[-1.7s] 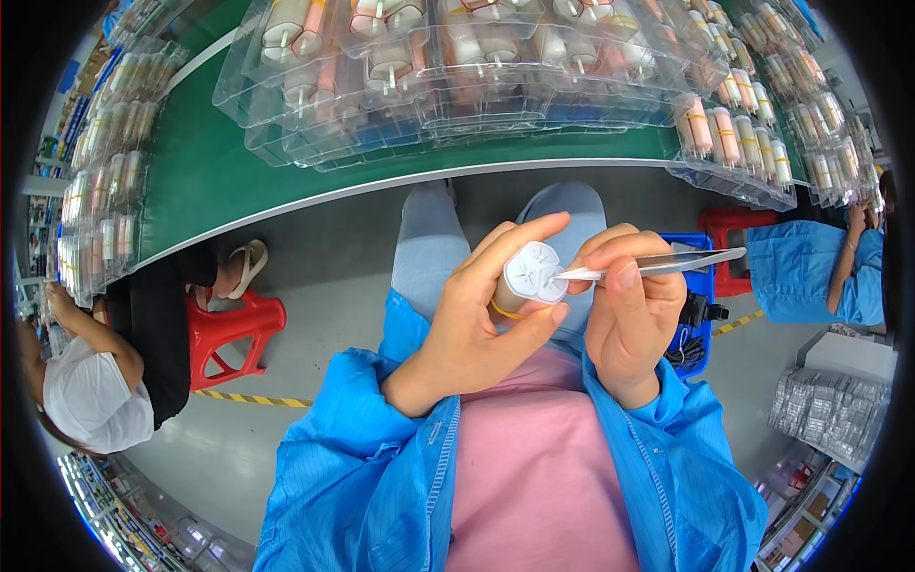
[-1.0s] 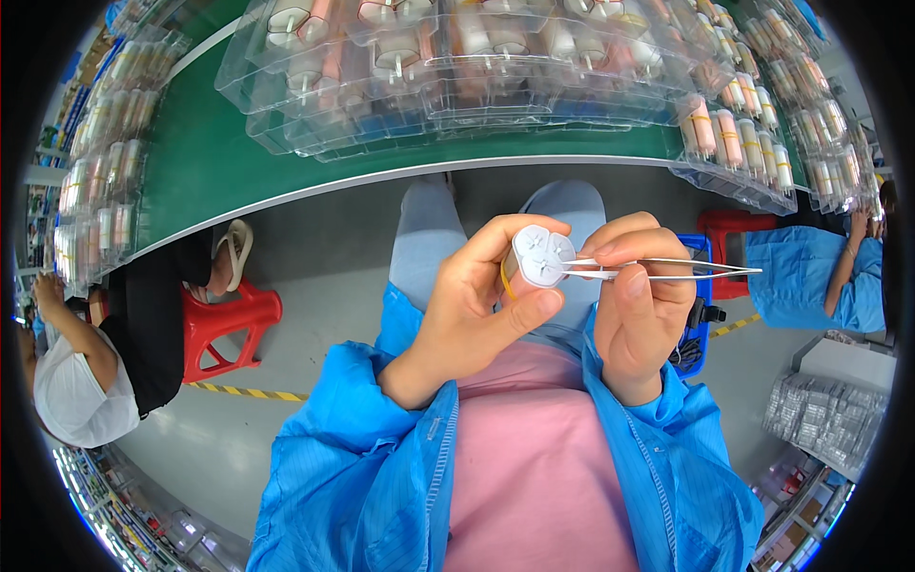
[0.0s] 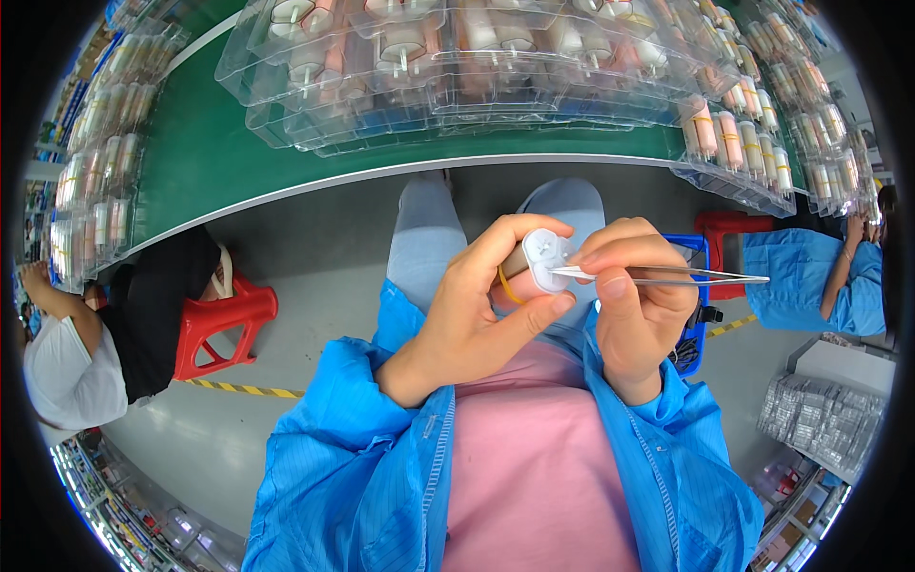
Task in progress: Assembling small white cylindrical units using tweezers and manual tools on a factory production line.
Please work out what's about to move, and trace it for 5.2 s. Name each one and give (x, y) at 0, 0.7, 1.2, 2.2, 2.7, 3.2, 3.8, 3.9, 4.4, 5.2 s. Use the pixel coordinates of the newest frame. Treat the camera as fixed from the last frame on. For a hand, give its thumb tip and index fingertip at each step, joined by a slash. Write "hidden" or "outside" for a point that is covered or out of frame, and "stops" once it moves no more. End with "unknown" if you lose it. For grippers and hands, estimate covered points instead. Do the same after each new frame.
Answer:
metal tweezers with white tips: (658, 276) (662, 280) (662, 277) (665, 281) (671, 287) (671, 282) (672, 296) (673, 292) (698, 276) (685, 283)
left hand: (571, 301)/(565, 234) (577, 313)/(574, 241) (575, 314)/(573, 242) (572, 323)/(569, 248) (559, 324)/(565, 247) unknown
right hand: (593, 281)/(589, 263) (603, 289)/(601, 271) (600, 285)/(601, 271) (594, 295)/(597, 282) (578, 301)/(582, 288) (595, 301)/(594, 283) (582, 307)/(590, 291) (581, 303)/(589, 288) (653, 284)/(641, 260) (643, 296)/(630, 257)

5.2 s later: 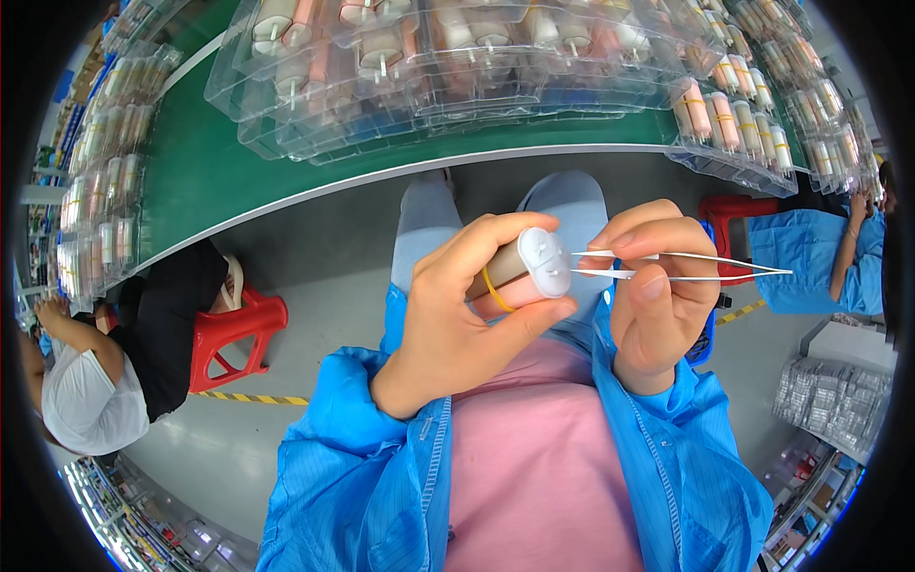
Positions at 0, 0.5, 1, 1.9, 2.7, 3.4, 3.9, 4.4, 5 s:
metal tweezers with white tips: (681, 267) (679, 277) (680, 277) (656, 293) (650, 284) (661, 259) (663, 267) (672, 257) (677, 265)
left hand: (563, 307)/(545, 222) (566, 315)/(565, 235) (572, 320)/(565, 238) (554, 276)/(525, 205) (556, 278)/(526, 212) (562, 278)/(527, 216) (571, 285)/(539, 208) (593, 320)/(556, 207) (586, 326)/(573, 236)
right hand: (638, 283)/(622, 244) (654, 306)/(629, 251) (643, 301)/(622, 250) (620, 314)/(594, 282) (610, 298)/(593, 276) (655, 267)/(618, 258) (641, 282)/(612, 261) (630, 273)/(613, 253) (627, 286)/(612, 267)

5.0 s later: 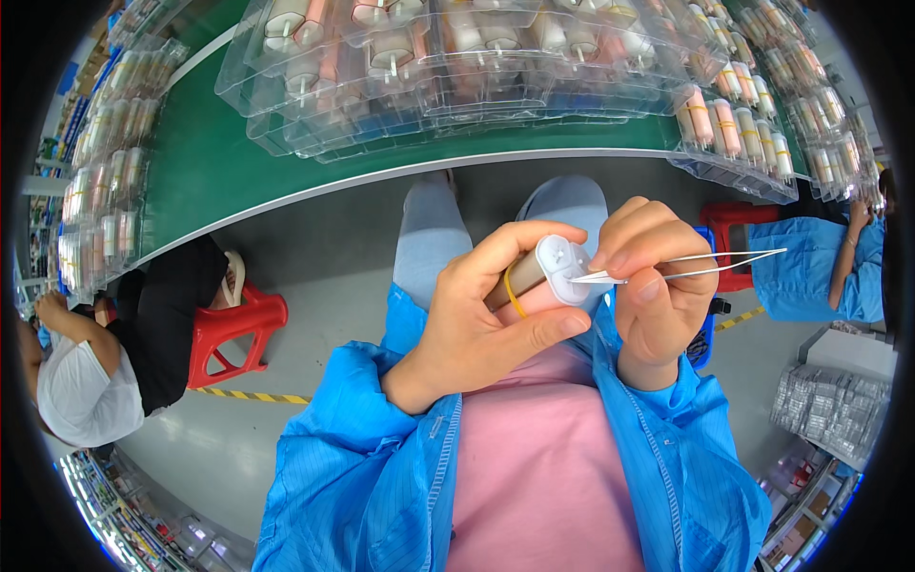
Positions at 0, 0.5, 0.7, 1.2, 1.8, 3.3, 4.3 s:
metal tweezers with white tips: (678, 267) (679, 275) (682, 278) (688, 270) (696, 256) (696, 249) hidden
rubber-banded three-tube unit with white caps: (543, 277) (542, 281) (541, 281) (543, 278) (541, 270) (657, 5) (657, 5)
left hand: (588, 327)/(576, 237) (585, 326)/(580, 237) (582, 327)/(577, 237) (587, 324)/(577, 237) (589, 322)/(578, 228) outside unknown
right hand: (629, 286)/(614, 268) (613, 299)/(609, 273) (597, 301)/(602, 278) (603, 298)/(602, 273) (656, 277)/(636, 253) (650, 253)/(645, 237) (602, 278)/(599, 275)

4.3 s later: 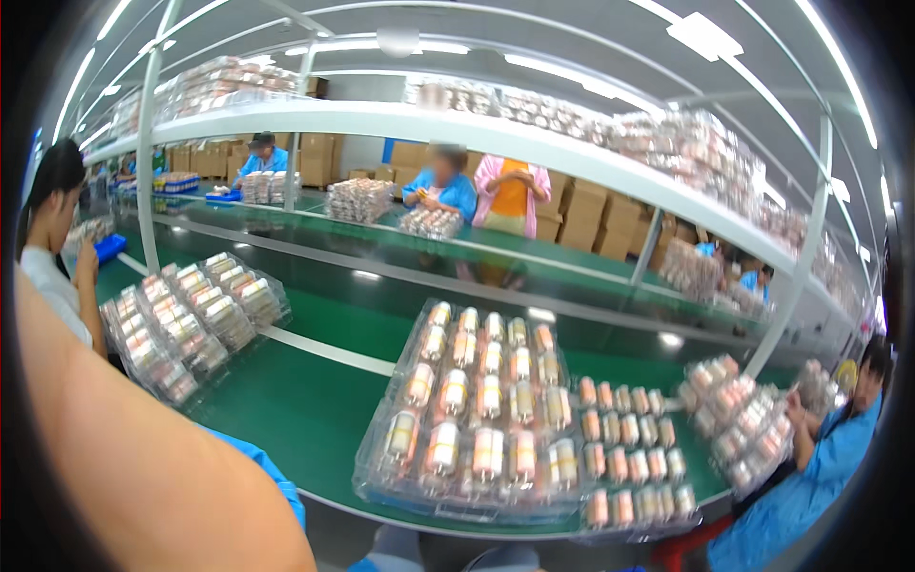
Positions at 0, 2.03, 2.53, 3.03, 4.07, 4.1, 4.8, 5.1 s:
metal tweezers with white tips: hidden hidden hidden hidden (542, 555) (557, 556) outside outside
rubber-banded three-tube unit with white caps: (419, 385) (419, 385) (419, 385) (419, 385) (436, 547) (444, 553) outside outside

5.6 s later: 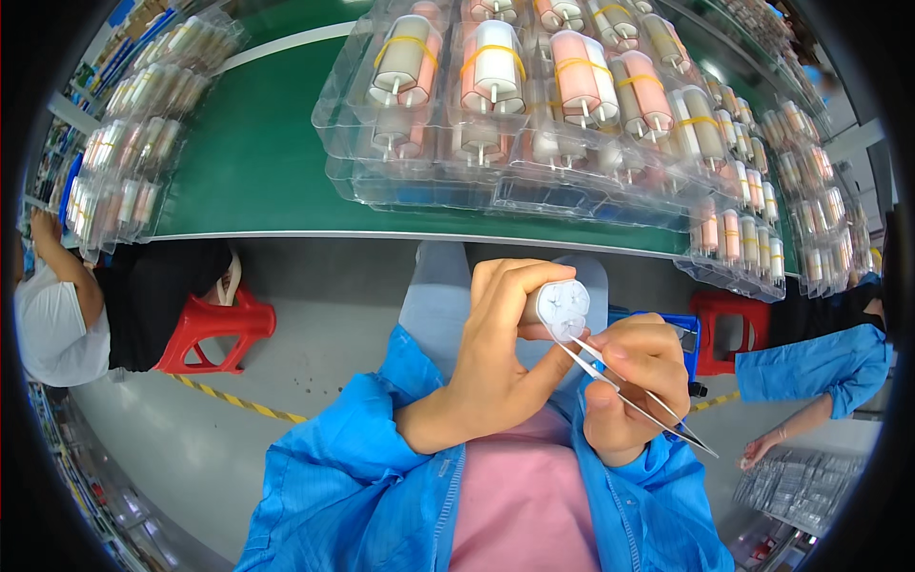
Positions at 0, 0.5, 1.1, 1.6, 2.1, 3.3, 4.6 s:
metal tweezers with white tips: (638, 395) (644, 391) (624, 411) (610, 427) (634, 451) (653, 364) (640, 368)
rubber-banded three-tube unit with white caps: (555, 310) (559, 316) (558, 319) (558, 320) (552, 322) (536, 342) (544, 345)
left hand: (581, 340)/(570, 273) (572, 351)/(574, 282) (569, 356)/(573, 288) (569, 357)/(573, 291) (578, 352)/(573, 292) (573, 354)/(559, 328) (571, 358)/(565, 326)
right hand: (571, 396)/(607, 356) (570, 395)/(603, 352) (549, 391)/(591, 363) (547, 394)/(575, 378) (560, 435)/(606, 422) (597, 379)/(603, 343) (570, 376)/(582, 350)

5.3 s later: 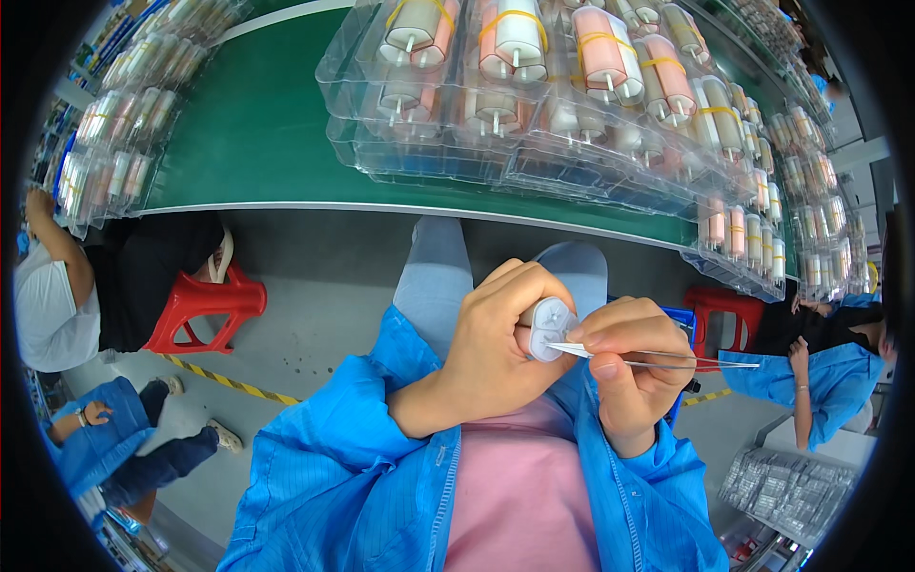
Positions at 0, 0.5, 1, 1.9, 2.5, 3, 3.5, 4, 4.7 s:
metal tweezers with white tips: (652, 359) (651, 362) (651, 376) (660, 352) (659, 354) (662, 353) (661, 363) (664, 360) (675, 349)
rubber-banded three-tube unit with white caps: (546, 330) (543, 332) (543, 334) (549, 348) (551, 350) (548, 352) (545, 348) (545, 350) (564, 336)
left hand: (573, 347)/(564, 319) (576, 342)/(561, 318) (568, 341)/(555, 323) (574, 366)/(571, 338) (573, 370)/(571, 338) (572, 368)/(569, 341) (565, 361)/(562, 336) (568, 353)/(566, 333) (590, 364)/(593, 323)
right hand: (578, 358)/(591, 338) (570, 361)/(587, 341) (558, 369)/(574, 349) (596, 351)/(606, 327) (583, 356)/(596, 336) (589, 350)/(599, 335) (571, 354)/(582, 341) (565, 356)/(575, 338) (616, 344)/(627, 316)

